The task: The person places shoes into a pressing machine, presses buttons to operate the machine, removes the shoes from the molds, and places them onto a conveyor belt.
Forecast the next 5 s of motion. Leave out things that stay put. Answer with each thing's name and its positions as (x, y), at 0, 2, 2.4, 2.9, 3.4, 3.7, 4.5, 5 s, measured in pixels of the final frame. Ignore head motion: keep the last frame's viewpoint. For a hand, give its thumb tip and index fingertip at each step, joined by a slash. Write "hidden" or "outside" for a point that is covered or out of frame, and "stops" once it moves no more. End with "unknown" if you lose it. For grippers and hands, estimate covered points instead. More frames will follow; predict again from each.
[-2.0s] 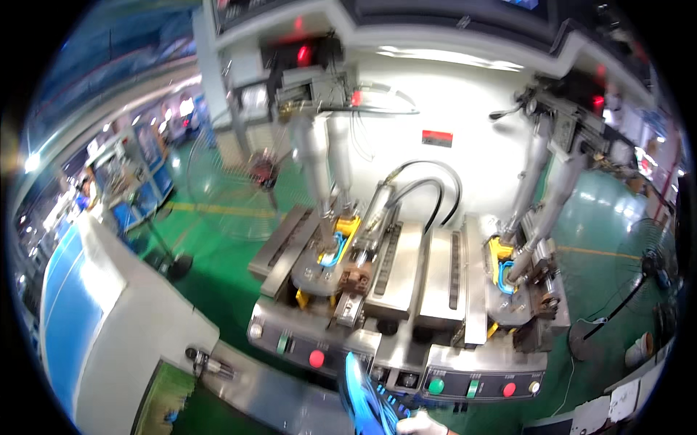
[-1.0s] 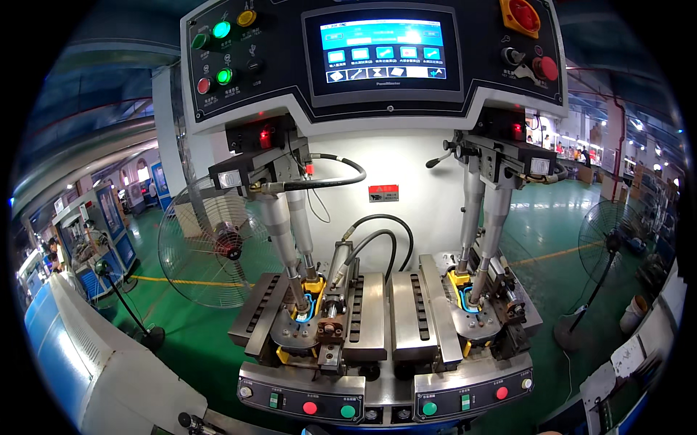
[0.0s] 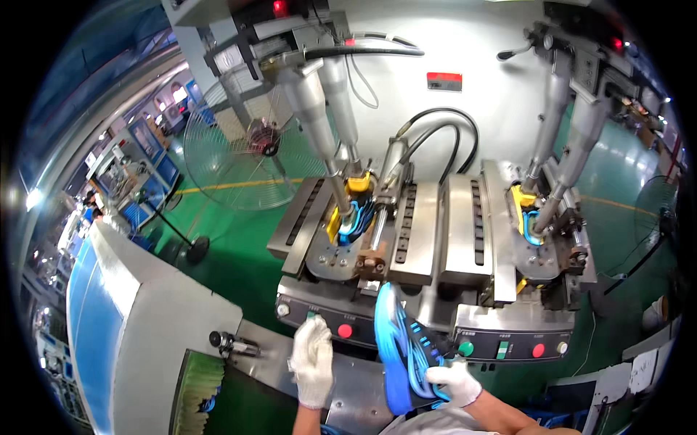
black and blue sneaker: (408, 353) (374, 222) (355, 218) stops
black and blue sneaker: (356, 221) (327, 418) (328, 428) stops
black and blue sneaker: (531, 225) (531, 225) (531, 225) (531, 225) (531, 225) (531, 225) (531, 225) (509, 246)
black and blue sneaker: hidden outside outside outside (272, 424) (313, 385) (542, 371) (551, 355)
left hand: (323, 346)/(314, 326) (354, 423)/(334, 426) (351, 426)/(331, 426) outside outside (331, 427)/(325, 422) (508, 265)/(494, 247) (502, 243)/(494, 244)
right hand: (424, 379)/(417, 365) (362, 220)/(365, 218) (351, 332)/(345, 301) (393, 373)/(394, 343) (358, 434)/(362, 427) (323, 432)/(321, 411) (543, 395)/(544, 381) (546, 383)/(547, 375)

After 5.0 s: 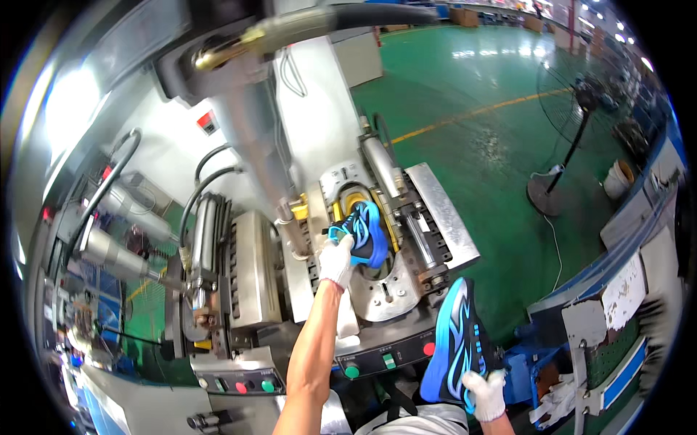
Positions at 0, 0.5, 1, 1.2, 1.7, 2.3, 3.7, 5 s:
black and blue sneaker: outside outside outside outside outside (358, 427) hidden hidden
black and blue sneaker: (360, 234) (337, 409) (328, 434) (320, 429) (314, 430) (395, 434) hidden hidden
black and blue sneaker: (457, 346) (377, 221) (348, 255) (344, 262) stops
left hand: (350, 236)/(348, 236) (324, 433)/(312, 420) (347, 434)/outside outside outside outside (291, 432)/(283, 429) outside
right hand: (464, 378)/(472, 359) (377, 225)/(388, 219) (361, 258)/(371, 225) (377, 344)/(358, 325) outside/(330, 417) outside (442, 408)/(441, 387) outside

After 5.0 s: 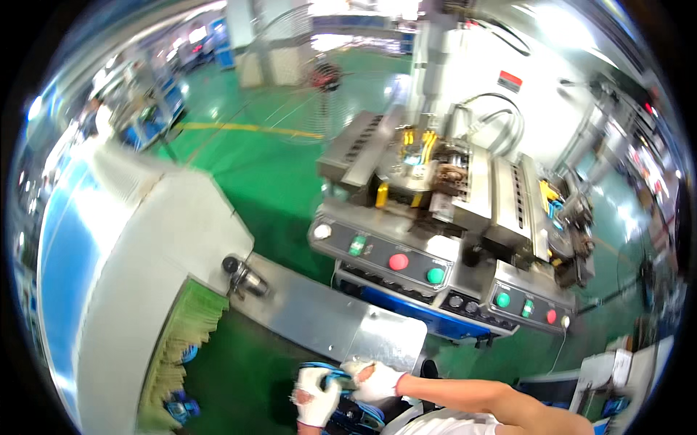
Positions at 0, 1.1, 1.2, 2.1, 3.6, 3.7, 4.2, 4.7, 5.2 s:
black and blue sneaker: (414, 156) (414, 156) (414, 156) (413, 172) (344, 373) (349, 372) (349, 372) (349, 372) hidden
black and blue sneaker: (330, 382) (504, 266) (500, 264) (496, 235) (415, 158) stops
black and blue sneaker: (182, 408) (182, 408) (182, 408) (182, 408) (182, 408) (182, 408) (178, 402) (290, 413) (510, 343)
left hand: (333, 380)/(327, 374) (408, 191)/(411, 173) (404, 188)/(406, 172) (406, 186)/(394, 164) (367, 370)/(342, 368) (321, 373)/(303, 370) (179, 402)/(172, 402) (255, 400)/(247, 397) (504, 313)/(514, 285)
right hand: (351, 390)/(343, 368) (519, 285)/(499, 265) (516, 285)/(497, 266) (503, 252)/(494, 242) (410, 298)/(410, 267) (417, 290)/(417, 257) (466, 348)/(473, 324) (372, 394)/(369, 368) (486, 345)/(480, 332)

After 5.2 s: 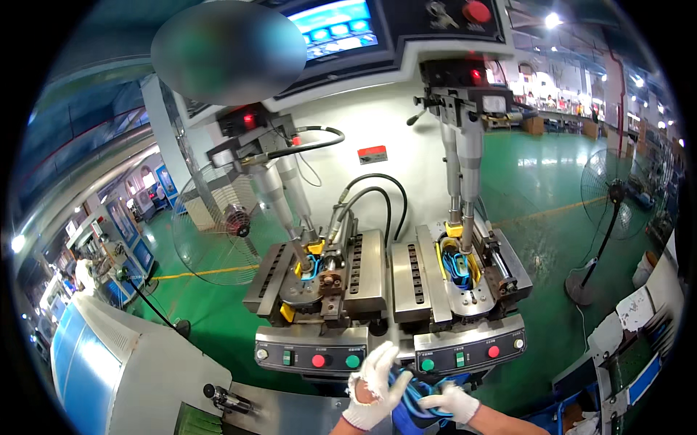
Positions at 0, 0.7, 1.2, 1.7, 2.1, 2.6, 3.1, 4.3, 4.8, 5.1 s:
black and blue sneaker: (458, 266) (447, 262) (439, 313) outside outside outside (441, 432) hidden hidden hidden
black and blue sneaker: (419, 402) (533, 344) (477, 262) (454, 265) (458, 256) stops
left hand: (405, 376)/(392, 351) (453, 272)/(435, 266) (418, 339)/(410, 328) outside outside outside outside (564, 420)/(567, 405) outside outside
right hand: (418, 406)/(425, 392) (531, 383)/(537, 367) (479, 269)/(481, 273) (441, 268)/(450, 270) (424, 375)/(422, 360) outside outside (614, 396)/(622, 386) outside/(460, 423) outside/(460, 425)

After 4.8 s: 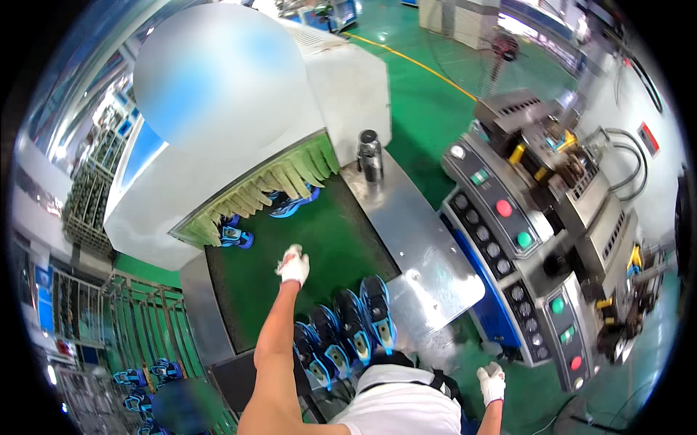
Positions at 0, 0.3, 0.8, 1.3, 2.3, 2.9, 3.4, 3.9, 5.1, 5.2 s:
black and blue sneaker: (553, 145) (553, 145) (553, 145) (553, 145) (553, 145) (538, 144) (450, 197) (388, 280) (393, 277) (393, 277)
black and blue sneaker: (292, 202) (292, 202) (306, 205) (384, 273) (590, 247) (579, 248) (532, 137) (513, 161) (542, 129) (542, 129)
left hand: (306, 258)/(297, 249) (297, 254)/(288, 242) (308, 223)/(302, 215) (367, 279)/(371, 260) (530, 154)/(538, 145) (537, 141)/(539, 128) (435, 216)/(428, 190) (400, 298)/(383, 286) (230, 235)/(228, 230) (231, 237)/(230, 235)
right hand: (480, 372)/(493, 364) (475, 370)/(488, 365) (461, 362)/(473, 351) (393, 296)/(399, 263) (575, 284)/(570, 261) (571, 287)/(567, 277) (535, 137)/(536, 137) (517, 152)/(521, 154) (475, 321)/(496, 312) (463, 321)/(485, 313)

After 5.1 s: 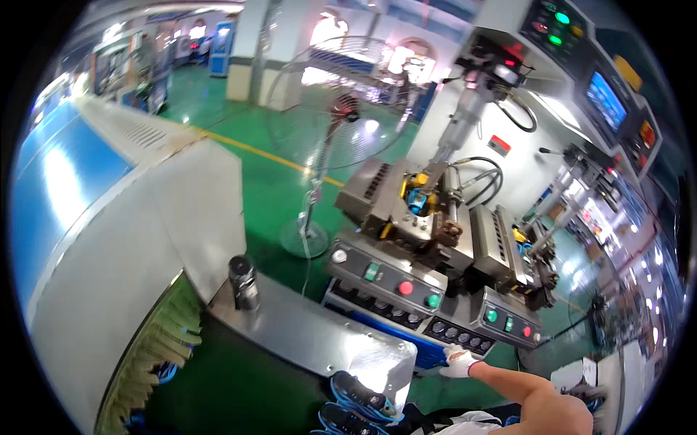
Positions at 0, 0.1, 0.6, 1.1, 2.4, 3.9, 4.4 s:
black and blue sneaker: (364, 397) (364, 397) hidden hidden hidden (398, 379) (542, 396)
black and blue sneaker: (524, 248) (524, 248) (524, 248) (524, 248) (454, 347) (445, 371) (572, 411)
black and blue sneaker: hidden hidden (421, 352) (558, 305) (495, 258) (518, 250) hidden
left hand: outside outside (397, 385)/(395, 379) (506, 271)/(506, 256) (433, 376)/(407, 371) (409, 399)/(374, 396) (540, 405)/(529, 383)
right hand: (437, 372)/(444, 354) (431, 379)/(436, 361) (390, 398)/(376, 367) (526, 339)/(520, 331) (481, 264)/(483, 266) (439, 386)/(441, 394) (554, 426)/(546, 432)

